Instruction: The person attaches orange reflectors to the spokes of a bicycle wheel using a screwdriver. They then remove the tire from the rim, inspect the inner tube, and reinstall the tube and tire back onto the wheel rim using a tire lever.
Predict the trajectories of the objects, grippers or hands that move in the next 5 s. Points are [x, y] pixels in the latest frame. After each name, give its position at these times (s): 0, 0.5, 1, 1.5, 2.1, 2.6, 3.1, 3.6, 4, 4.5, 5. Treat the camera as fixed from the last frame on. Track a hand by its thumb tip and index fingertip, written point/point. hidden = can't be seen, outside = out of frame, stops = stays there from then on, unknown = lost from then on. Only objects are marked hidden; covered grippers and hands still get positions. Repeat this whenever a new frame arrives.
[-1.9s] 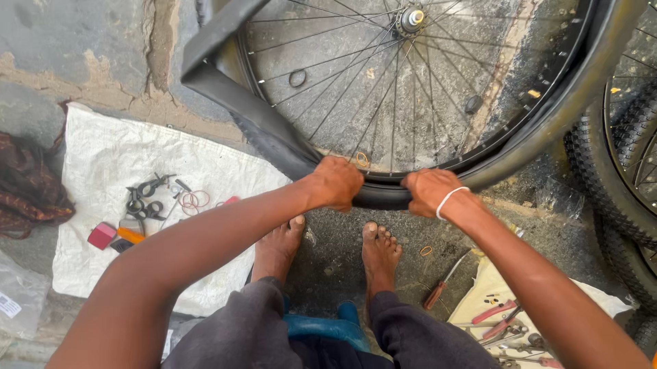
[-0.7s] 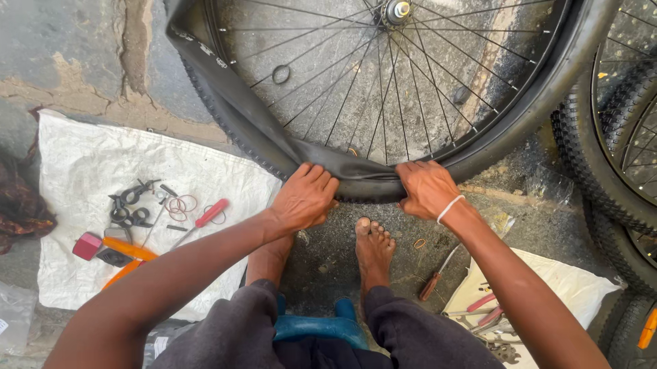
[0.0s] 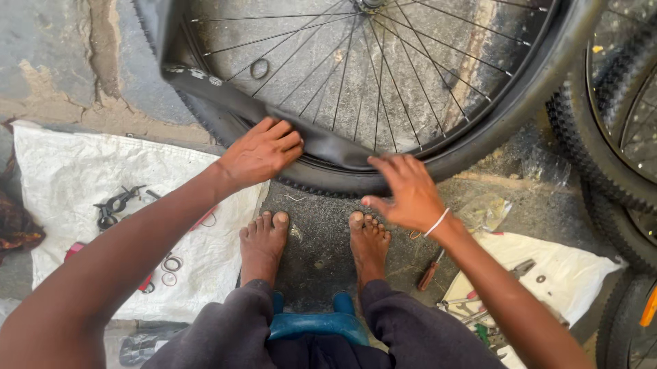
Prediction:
black spoked bicycle wheel with tire: [370, 5] [379, 5] [398, 12] [393, 6] [413, 20] [412, 14] [410, 5] [404, 10] [400, 0] [403, 11] [367, 25]
black rubber inner tube: [277, 123] [245, 114] [263, 107] [304, 137] [304, 132] [278, 118] [338, 159] [342, 176] [340, 171] hidden hidden
left hand: [290, 156]/[301, 143] [301, 192]/[303, 162] [311, 176]/[335, 159] [285, 132]/[297, 128] [274, 157]/[283, 133] [307, 204]/[313, 177] [314, 197]/[326, 164] [298, 198]/[307, 153] [303, 195]/[303, 160] outside [164, 115]/[181, 124]
right hand: [371, 195]/[378, 155] [377, 202]/[373, 177] [432, 172]/[433, 149] [356, 175]/[356, 159] [337, 208]/[349, 168] [397, 214]/[401, 199] [380, 219]/[386, 176] [383, 213]/[378, 190] [385, 207]/[378, 177] [560, 86]/[609, 80] [611, 118]/[640, 103]

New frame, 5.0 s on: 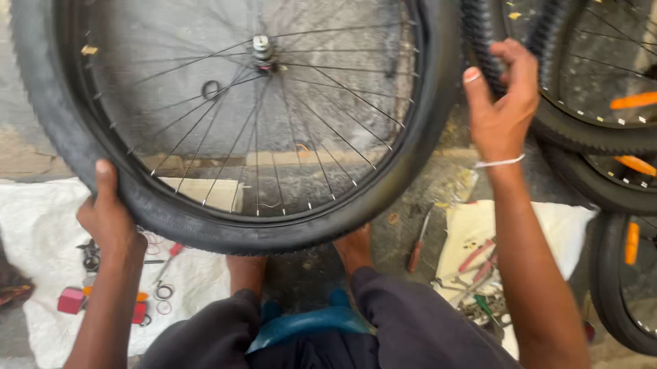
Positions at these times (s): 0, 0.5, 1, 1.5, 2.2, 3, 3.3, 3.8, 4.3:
black spoked bicycle wheel with tire: [264, 56] [345, 89] [280, 60] [283, 57] [312, 68] [321, 57] [316, 54] [337, 51] [322, 56]
metal tire lever with reddish handle: [420, 243] [420, 243] [441, 190] [480, 94] [156, 10] [329, 192] [331, 217] [341, 237] [297, 200]
left hand: [106, 168]/[129, 175] [198, 211]/[201, 198] [98, 146]/[123, 133] [135, 126]/[88, 120] [151, 128]/[127, 112] [153, 116]/[132, 96] [147, 116]/[131, 98] [225, 187]/[215, 172] [159, 127]/[151, 116]
right hand: [471, 82]/[490, 64] [441, 248]/[447, 245] [486, 207]/[490, 205] [482, 130]/[489, 129] [127, 3]/outside [353, 207]/[366, 206] [345, 235]/[352, 235] [339, 250]/[348, 270] [330, 223]/[316, 208]

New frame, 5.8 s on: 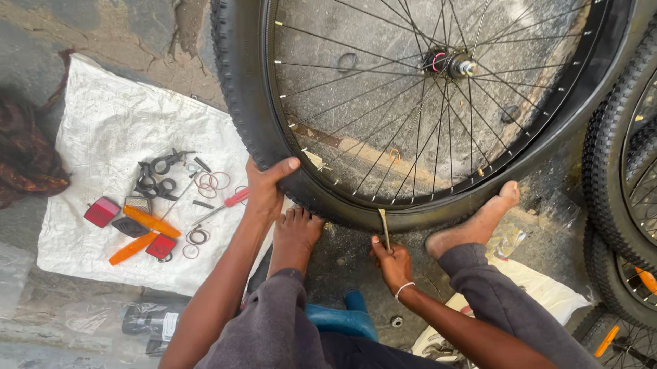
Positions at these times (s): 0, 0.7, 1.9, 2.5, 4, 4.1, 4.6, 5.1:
black spoked bicycle wheel with tire: [445, 64] [454, 52] [445, 54] [449, 65] [441, 45] [445, 55] [448, 56] [457, 51]
metal tire lever with reddish handle: [387, 239] [334, 220] [400, 174] [385, 201] [390, 209] [385, 227] [313, 209] [338, 228]
left hand: [296, 159]/[281, 132] [283, 135]/[262, 103] [304, 154]/[271, 136] [291, 121]/[275, 105] [311, 164]/[296, 151] [311, 167]/[299, 153] [285, 118]/[266, 96] [294, 129]/[283, 112]
right hand: [375, 238]/[375, 259] [319, 226]/[312, 249] [394, 194]/[395, 191] [391, 218]/[398, 213] [394, 227]/[400, 228] [383, 242]/[384, 242] [295, 225]/[293, 224] [343, 242]/[347, 223]

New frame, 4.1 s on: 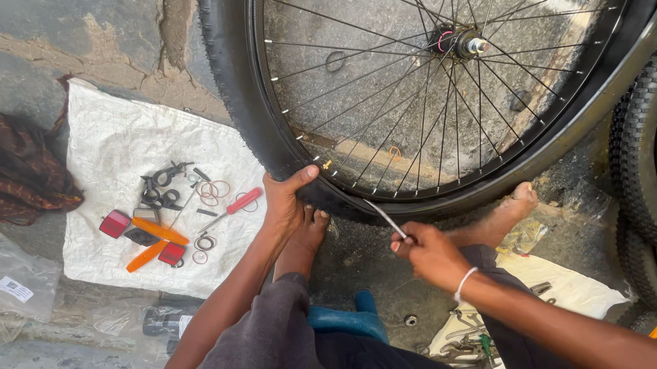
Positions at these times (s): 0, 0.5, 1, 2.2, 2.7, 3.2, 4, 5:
metal tire lever with reddish handle: [394, 227] [320, 209] [344, 230] [383, 221] [360, 228] [361, 183] [388, 215] [330, 255]
left hand: [313, 168]/[302, 154] [283, 121]/[265, 98] [293, 131]/[282, 114] [286, 123]/[276, 102] [314, 165]/[290, 134] [280, 127]/[263, 99] [279, 123]/[261, 92] [267, 95]/[215, 48]
right hand: [392, 243]/[393, 242] [303, 226]/[301, 225] [349, 244]/[353, 224] [379, 238]/[380, 240] [348, 238]/[352, 251] [357, 206]/[361, 204] [380, 228]/[383, 230] [340, 259]/[353, 254]

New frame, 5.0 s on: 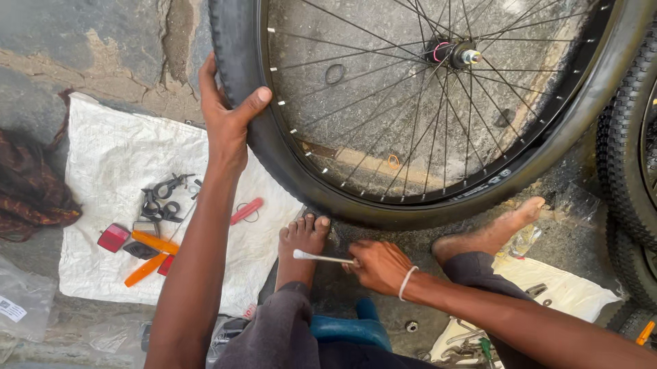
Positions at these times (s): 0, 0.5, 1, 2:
black spoked bicycle wheel with tire: [448, 53] [448, 54] [459, 55] [434, 58]
metal tire lever with reddish handle: [334, 259] [380, 190] [335, 230] [312, 207]
left hand: [274, 105]/[224, 61] [323, 173]/[306, 160] [319, 161]/[302, 141] [291, 153]/[279, 136]
right hand: [344, 263]/[356, 258] [386, 199]/[381, 197] [338, 250]/[342, 245] [299, 232]/[306, 225]

